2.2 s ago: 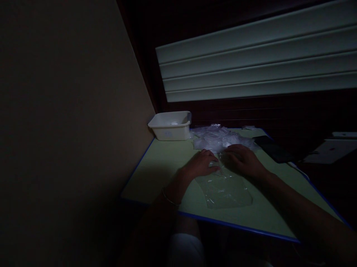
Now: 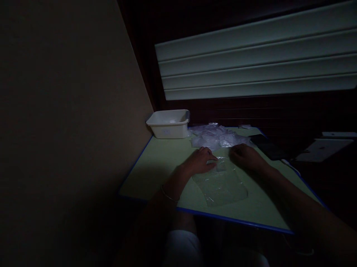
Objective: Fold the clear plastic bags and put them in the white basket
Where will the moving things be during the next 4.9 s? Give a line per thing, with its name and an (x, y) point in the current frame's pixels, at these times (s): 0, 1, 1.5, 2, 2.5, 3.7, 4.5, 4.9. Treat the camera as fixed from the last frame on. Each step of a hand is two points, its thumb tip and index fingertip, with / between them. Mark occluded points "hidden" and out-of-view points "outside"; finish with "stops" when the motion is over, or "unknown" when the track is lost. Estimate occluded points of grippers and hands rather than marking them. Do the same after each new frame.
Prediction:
clear plastic bag: (221, 181) (221, 181) (221, 180) (222, 180) (221, 179) (218, 176) (218, 176) (214, 171)
left hand: (216, 165)/(218, 160) (216, 165)/(218, 160) (216, 165)/(218, 160) (215, 164)/(221, 161) (211, 158)/(215, 159) (196, 151)/(191, 155) (188, 163)/(188, 162) (189, 153)/(191, 152)

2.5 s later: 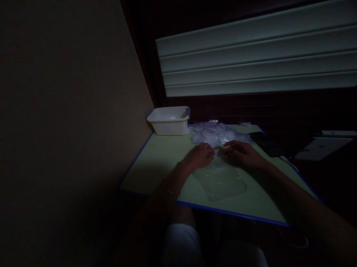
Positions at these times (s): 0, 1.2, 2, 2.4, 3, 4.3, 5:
clear plastic bag: (220, 175) (218, 172) (217, 172) (214, 167) (212, 170) stops
left hand: (211, 154)/(214, 155) (196, 148)/(191, 152) (188, 159)/(188, 159) (189, 149)/(191, 148) (195, 151)/(195, 145) (204, 147)/(201, 146) (201, 157)/(197, 140)
right hand: (228, 152)/(224, 147) (225, 161)/(221, 158) (225, 155)/(225, 156) unknown

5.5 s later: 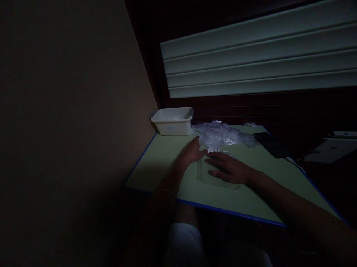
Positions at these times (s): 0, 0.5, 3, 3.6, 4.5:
clear plastic bag: (215, 169) (217, 170) (221, 163) (218, 161) (217, 160)
left hand: (207, 151)/(201, 137) (208, 141)/(206, 137) (211, 154)/(209, 146) (211, 152)/(210, 150) (213, 155)/(210, 150)
right hand: (214, 175)/(206, 161) (218, 159)/(213, 159) (230, 145)/(230, 147) (226, 152)/(225, 145) (226, 150)/(228, 150)

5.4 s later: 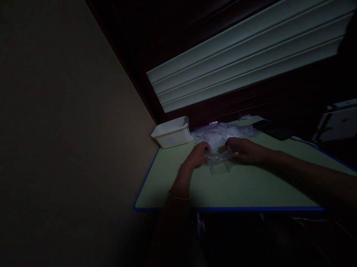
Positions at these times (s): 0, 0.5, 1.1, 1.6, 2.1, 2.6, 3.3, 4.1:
clear plastic bag: (220, 161) (220, 165) (223, 166) (224, 165) (227, 167) stops
left hand: (208, 156)/(210, 153) (211, 170)/(210, 160) (211, 172)/(214, 155) (223, 167)/(222, 158) (235, 185)/(225, 171) (220, 166)/(221, 166) (223, 179)/(221, 169) (217, 164)/(215, 161)
right hand: (235, 156)/(231, 153) (237, 162)/(231, 159) (238, 160)/(233, 158) (236, 160)/(232, 157) (239, 165)/(232, 159) (231, 156)/(226, 154) (235, 154)/(227, 149) (228, 153)/(227, 154)

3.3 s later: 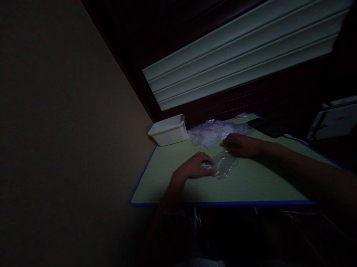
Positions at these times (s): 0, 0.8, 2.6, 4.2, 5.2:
clear plastic bag: (223, 164) (222, 164) (223, 167) (215, 152) (217, 152)
left hand: (216, 176)/(215, 166) (211, 161)/(209, 159) (213, 157)/(211, 148) (211, 149)/(210, 151) (207, 149)/(207, 147)
right hand: (229, 151)/(222, 147) (222, 151)/(222, 152) (218, 158)/(220, 161) unknown

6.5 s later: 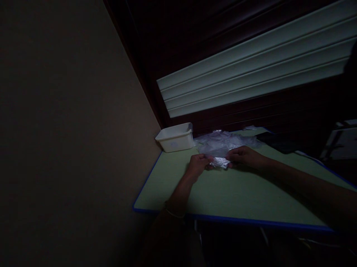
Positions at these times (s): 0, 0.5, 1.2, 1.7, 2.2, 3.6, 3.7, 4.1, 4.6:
clear plastic bag: (219, 159) (223, 158) (224, 161) (224, 167) (226, 172) (231, 175) (231, 174) (225, 161) (224, 163)
left hand: (215, 158)/(213, 159) (218, 160)/(216, 161) (222, 160)/(220, 161) (212, 151)/(218, 155) (218, 156)/(223, 166) (231, 173)/(237, 181) (231, 172)/(236, 179) (222, 160)/(229, 165) (223, 161)/(230, 165)
right hand: (226, 158)/(228, 163) (230, 142)/(233, 154) (229, 145)/(232, 155) (225, 150)/(230, 160) (224, 155)/(229, 165) (224, 158)/(231, 166) (225, 155)/(232, 165) (235, 139)/(221, 140) (230, 147)/(214, 150)

